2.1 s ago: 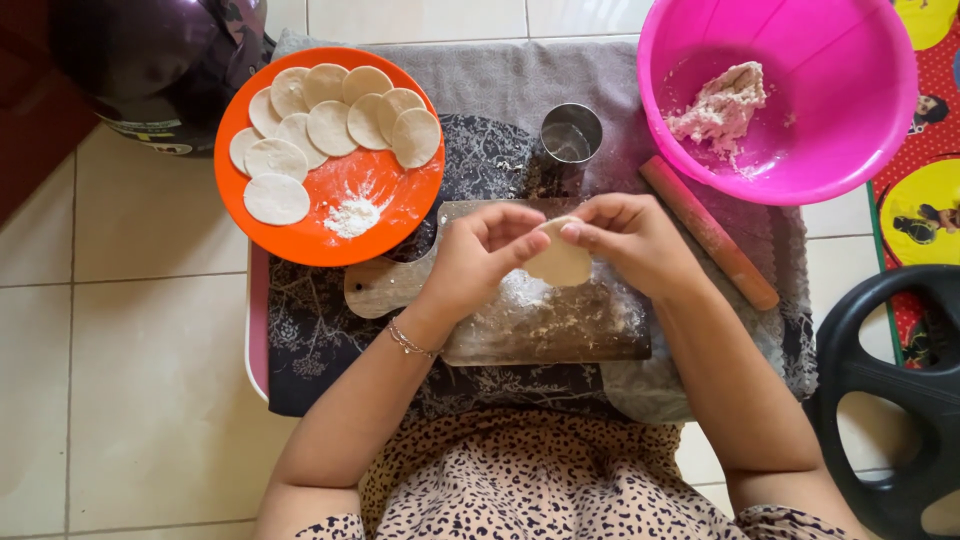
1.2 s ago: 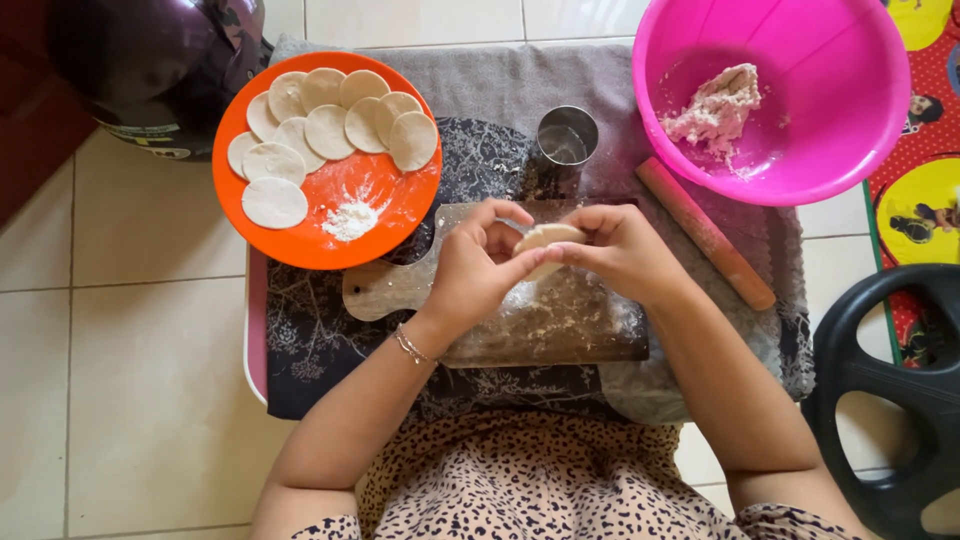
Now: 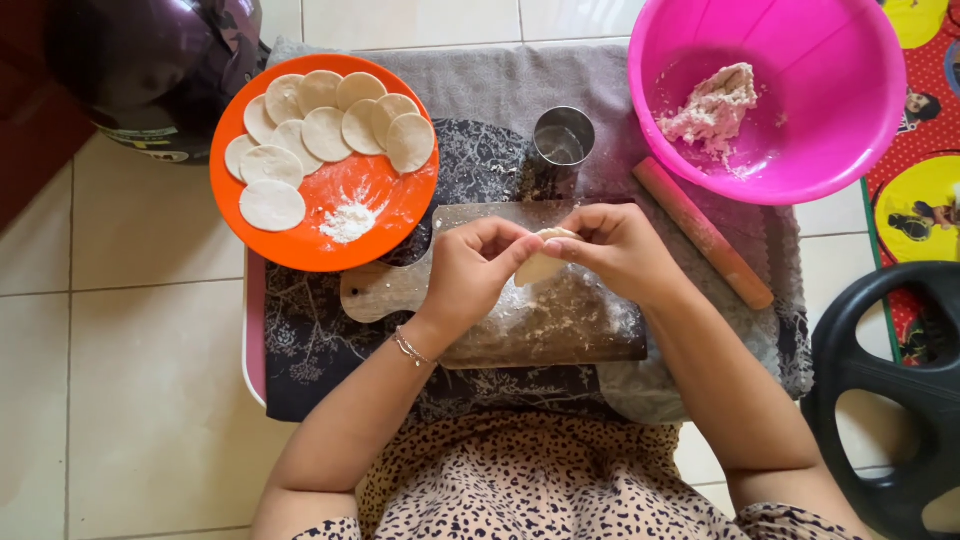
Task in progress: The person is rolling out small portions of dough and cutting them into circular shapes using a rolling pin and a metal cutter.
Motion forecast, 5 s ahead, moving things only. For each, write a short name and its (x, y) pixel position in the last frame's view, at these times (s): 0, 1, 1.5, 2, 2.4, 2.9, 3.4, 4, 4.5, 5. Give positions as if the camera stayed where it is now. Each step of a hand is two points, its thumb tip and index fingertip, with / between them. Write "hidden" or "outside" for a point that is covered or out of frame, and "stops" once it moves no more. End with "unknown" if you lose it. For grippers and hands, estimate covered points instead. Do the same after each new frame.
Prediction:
flattened piece of dough: (542, 258) (537, 261) (535, 267) (545, 253) (542, 260) (544, 250) (545, 245) (541, 248) (545, 239) (519, 231)
left hand: (534, 244)/(534, 243) (536, 245)/(536, 240) (538, 244)/(540, 234) (541, 244)/(542, 222) (540, 255)/(536, 207) (539, 259)/(532, 236) (536, 253)/(531, 225) (527, 235)/(533, 232) (536, 248)/(529, 210) (505, 221)/(510, 202)
right hand: (547, 255)/(551, 247) (550, 247)/(551, 246) (547, 259)/(553, 258) (551, 238)/(554, 240) (547, 253)/(554, 250) (552, 229)/(551, 236) (566, 210)/(560, 220) (550, 248)/(559, 242) (548, 242)/(553, 221) (570, 206)/(572, 237)

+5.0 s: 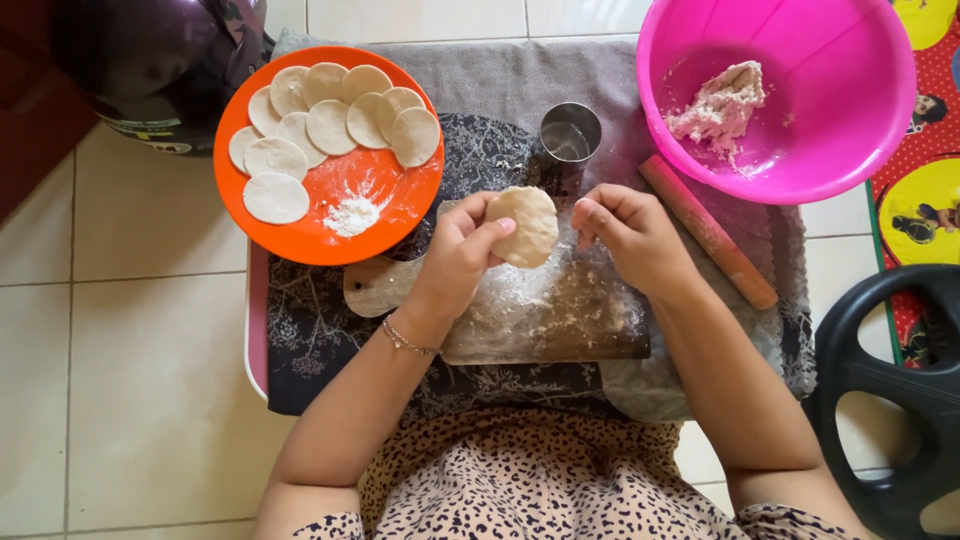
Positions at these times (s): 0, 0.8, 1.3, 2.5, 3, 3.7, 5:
flattened piece of dough: (523, 226) (538, 253) (536, 245) (535, 216) (537, 223) (533, 228) (542, 241)
left hand: (510, 216)/(514, 198) (507, 212)/(538, 220) (538, 236)/(532, 216) (520, 212)/(535, 211) (535, 239)/(529, 214) (541, 247)/(530, 214) (540, 246)/(539, 227)
right hand: (575, 202)/(577, 233) (540, 244)/(545, 234) (572, 212)/(553, 200) (564, 226)/(571, 211) (558, 243)/(568, 238) (554, 242)/(561, 244) (543, 255)/(544, 234)

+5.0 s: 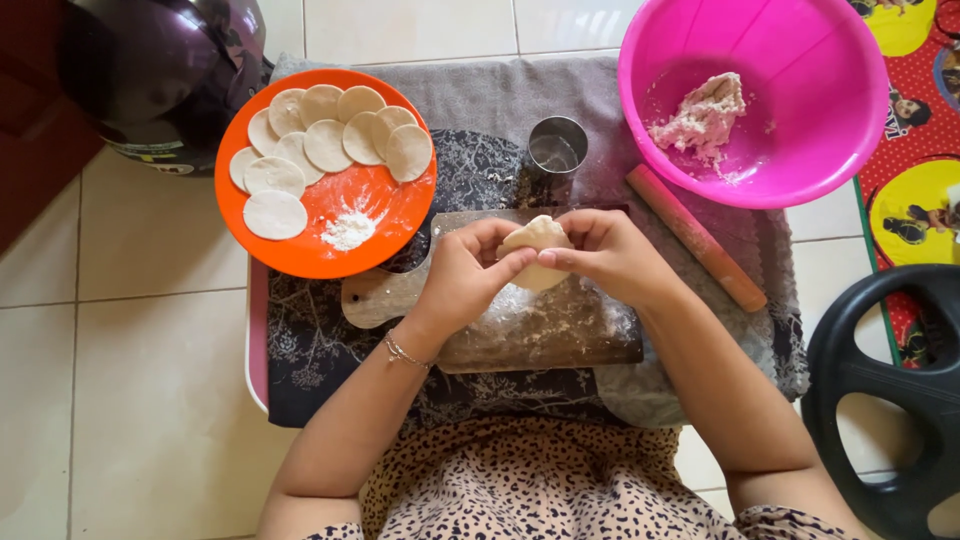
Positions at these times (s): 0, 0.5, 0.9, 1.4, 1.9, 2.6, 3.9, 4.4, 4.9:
left hand: (533, 255)/(532, 236) (538, 259)/(527, 230) (533, 255)/(523, 228) (540, 266)/(526, 224) (523, 251)/(514, 224) (511, 235)/(518, 226) (530, 252)/(529, 242) (531, 250)/(532, 249) (527, 241)/(531, 237)
right hand: (537, 264)/(538, 243) (538, 263)/(544, 242) (545, 251)/(548, 231) (540, 259)/(549, 243) (547, 264)/(549, 247) (547, 244)/(543, 232) (544, 262)/(550, 252) (544, 259)/(549, 253) (549, 248)/(550, 241)

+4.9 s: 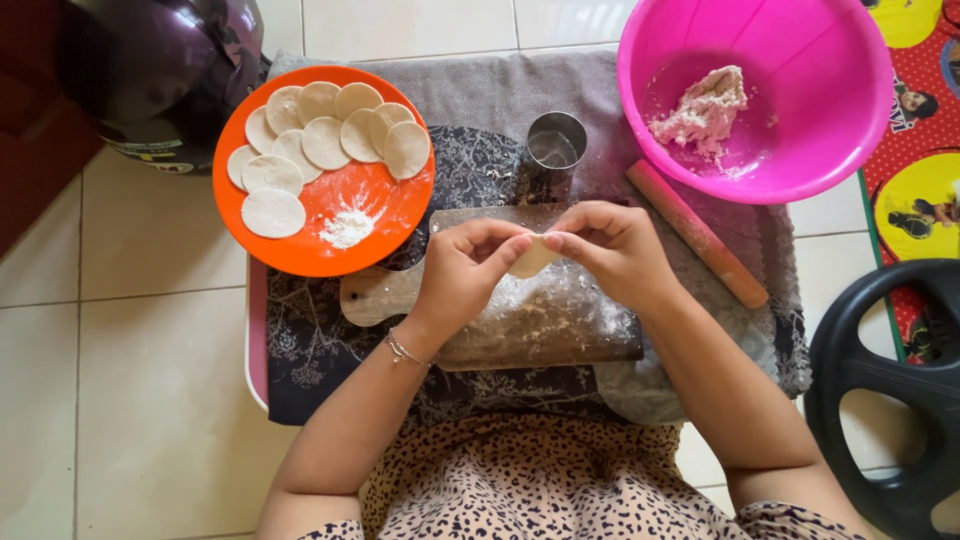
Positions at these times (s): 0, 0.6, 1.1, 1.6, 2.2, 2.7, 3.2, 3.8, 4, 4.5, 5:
flattened piece of dough: (533, 256) (537, 251) (540, 251) (542, 243) (545, 241) (548, 253) (541, 254) (538, 252) stops
left hand: (526, 240)/(530, 235) (533, 256)/(523, 201) (532, 262)/(515, 201) (543, 271)/(519, 199) (542, 266)/(524, 208) (539, 262)/(534, 242) (540, 257)/(534, 238) (543, 263)/(533, 228) (537, 258)/(525, 227) stops
right hand: (549, 246)/(550, 240) (544, 235)/(547, 229) (551, 249)/(552, 223) (550, 241)/(554, 226) (547, 246)/(552, 229) (549, 245)/(557, 235) (545, 240)/(547, 239) (547, 255)/(548, 235) (539, 265)/(542, 232) (544, 260)/(544, 231) (545, 271)/(544, 230)

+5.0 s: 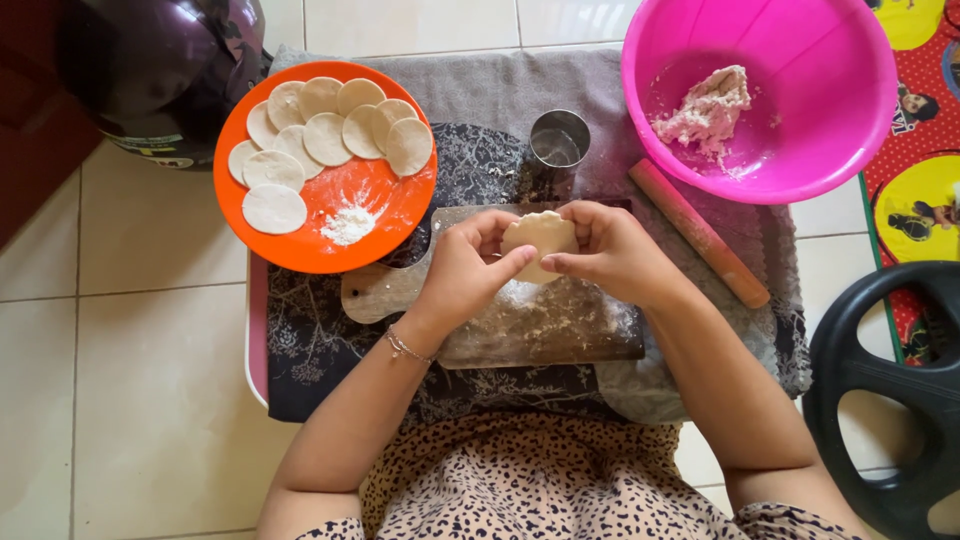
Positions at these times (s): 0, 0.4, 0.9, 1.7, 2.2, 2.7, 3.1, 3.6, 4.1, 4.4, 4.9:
flattened piece of dough: (538, 246) (537, 246) (541, 249) (542, 246) (528, 273) (540, 270) (527, 273) stops
wooden rolling pin: (699, 233) (699, 233) (699, 233) (699, 233) (699, 233) (702, 228) (675, 247) (510, 288) (517, 288) (519, 284) (519, 296)
left hand: (532, 254)/(528, 228) (531, 257)/(530, 229) (538, 266)/(533, 251) (536, 252)/(534, 230) (506, 265)/(504, 228) (576, 340)/(551, 259) (582, 362)/(557, 273) (479, 265)/(454, 205) (463, 262)/(436, 200) (464, 257)/(431, 192) (466, 281)/(438, 216)
right hand: (546, 269)/(546, 228) (547, 256)/(549, 239) (547, 249)/(551, 243) (556, 235)/(556, 223) (606, 256)/(616, 244) (695, 249)/(715, 223) (683, 270)/(690, 238) (555, 284)/(542, 244) (563, 273)/(574, 217) (564, 263)/(580, 206) (564, 286)/(580, 226)

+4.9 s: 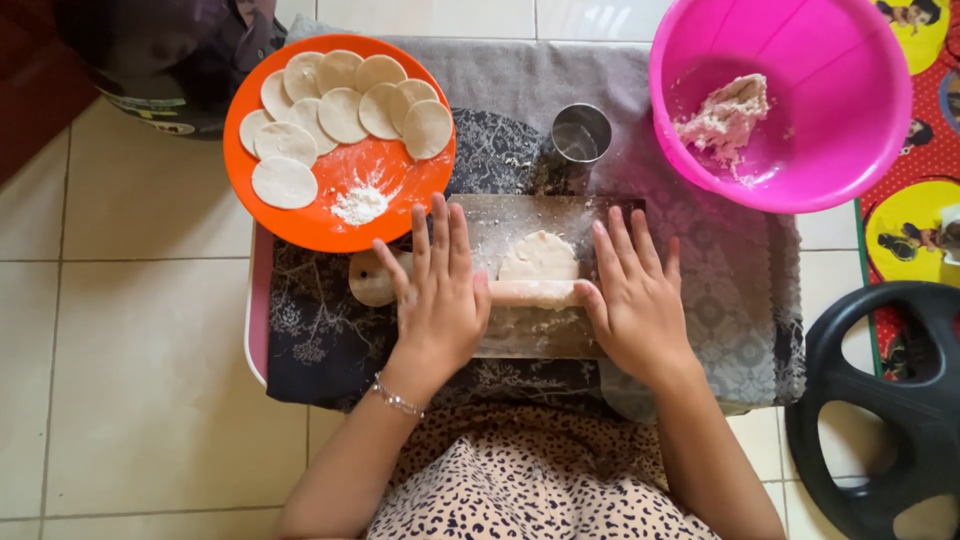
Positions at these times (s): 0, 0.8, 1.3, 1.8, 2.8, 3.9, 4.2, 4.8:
wooden rolling pin: (534, 293) (539, 305) (538, 330) (539, 288) (543, 279) (543, 259) (543, 274) (542, 287)
left hand: (479, 273)/(456, 205) (483, 288)/(460, 223) (493, 344)/(484, 314) (499, 283)/(484, 232) (522, 253)/(488, 184) (505, 200)/(467, 137) (507, 243)/(471, 178) (513, 266)/(476, 199)
right hand: (578, 284)/(597, 225) (577, 305)/(602, 240) (588, 343)/(593, 307) (596, 275)/(602, 227) (584, 256)/(610, 201) (584, 217)/(603, 165) (587, 261)/(604, 201) (586, 282)/(604, 221)

